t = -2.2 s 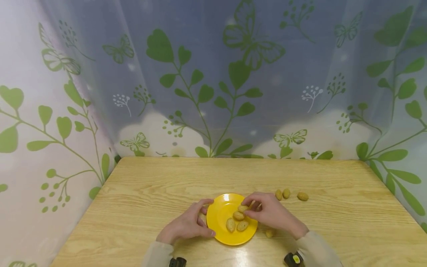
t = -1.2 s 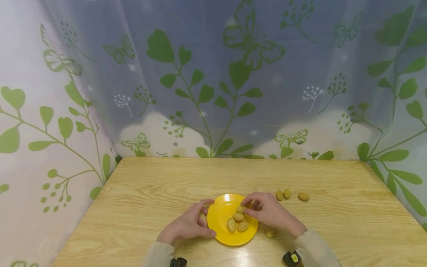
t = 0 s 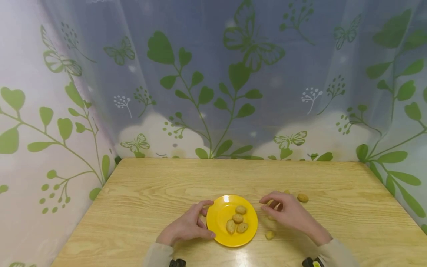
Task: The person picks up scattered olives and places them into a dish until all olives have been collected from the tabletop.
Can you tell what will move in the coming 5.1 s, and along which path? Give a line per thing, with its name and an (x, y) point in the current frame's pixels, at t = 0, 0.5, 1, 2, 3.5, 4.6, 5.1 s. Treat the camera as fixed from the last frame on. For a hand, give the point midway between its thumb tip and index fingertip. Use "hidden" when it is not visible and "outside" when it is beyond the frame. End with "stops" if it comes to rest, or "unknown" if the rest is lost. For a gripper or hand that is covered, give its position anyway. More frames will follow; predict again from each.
green olive: (272, 217) (272, 217) (271, 213) (273, 213) (267, 210) (234, 202) (225, 212)
right hand: (259, 202) (267, 205) (270, 207) (271, 210) (265, 206) (233, 200) (225, 208)

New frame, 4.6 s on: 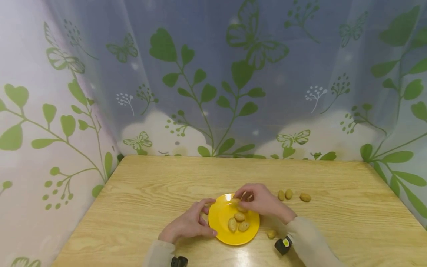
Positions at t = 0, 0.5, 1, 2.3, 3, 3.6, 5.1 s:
green olive: (236, 201) (227, 210) (224, 222) stops
green olive: (272, 234) (272, 234) (272, 234) (272, 234) (272, 234) (271, 233) (258, 216)
right hand: (235, 198) (227, 206) (225, 215) (256, 204) (269, 220) (270, 227) (258, 213)

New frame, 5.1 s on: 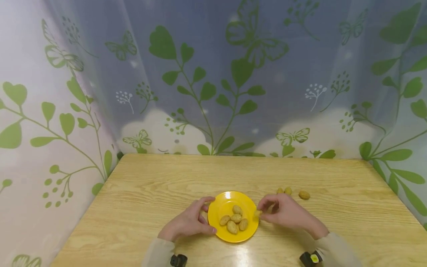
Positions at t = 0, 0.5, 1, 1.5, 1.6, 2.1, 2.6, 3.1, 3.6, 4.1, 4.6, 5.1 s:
green olive: (258, 214) (248, 214) stops
green olive: (271, 199) (271, 199) (271, 199) (271, 199) (271, 199) (271, 199) (271, 198) (272, 199) (272, 201) (264, 200) (247, 199) (230, 202)
right hand: (257, 211) (248, 210) (246, 211) (256, 202) (259, 201) (267, 197) (268, 197) (268, 196) (268, 198) (263, 198) (245, 196) (230, 199)

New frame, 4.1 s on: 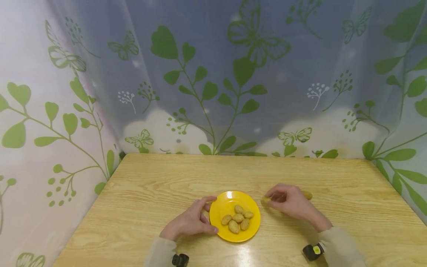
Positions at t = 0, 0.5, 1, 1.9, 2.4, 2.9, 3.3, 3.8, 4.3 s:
green olive: (266, 200) (248, 198) (232, 202) (224, 212) stops
right hand: (264, 198) (246, 196) (232, 199) (225, 207) (229, 204) (240, 201) (250, 198) (263, 196) (277, 193)

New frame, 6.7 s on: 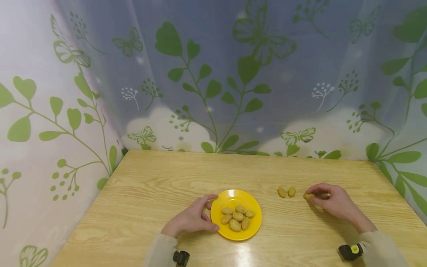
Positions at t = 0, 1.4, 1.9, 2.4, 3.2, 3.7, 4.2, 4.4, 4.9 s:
green olive: (309, 197) (285, 201) (274, 200) (262, 200) (242, 199) (232, 201) (228, 204) stops
right hand: (303, 192) (280, 197) (269, 197) (259, 197) (240, 196) (230, 198) stops

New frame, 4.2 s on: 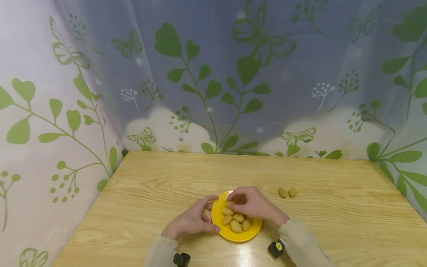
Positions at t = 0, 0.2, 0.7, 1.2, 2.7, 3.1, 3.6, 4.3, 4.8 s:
right hand: (227, 201) (227, 202) (229, 201) (238, 198) (272, 193) (277, 192) (284, 191) stops

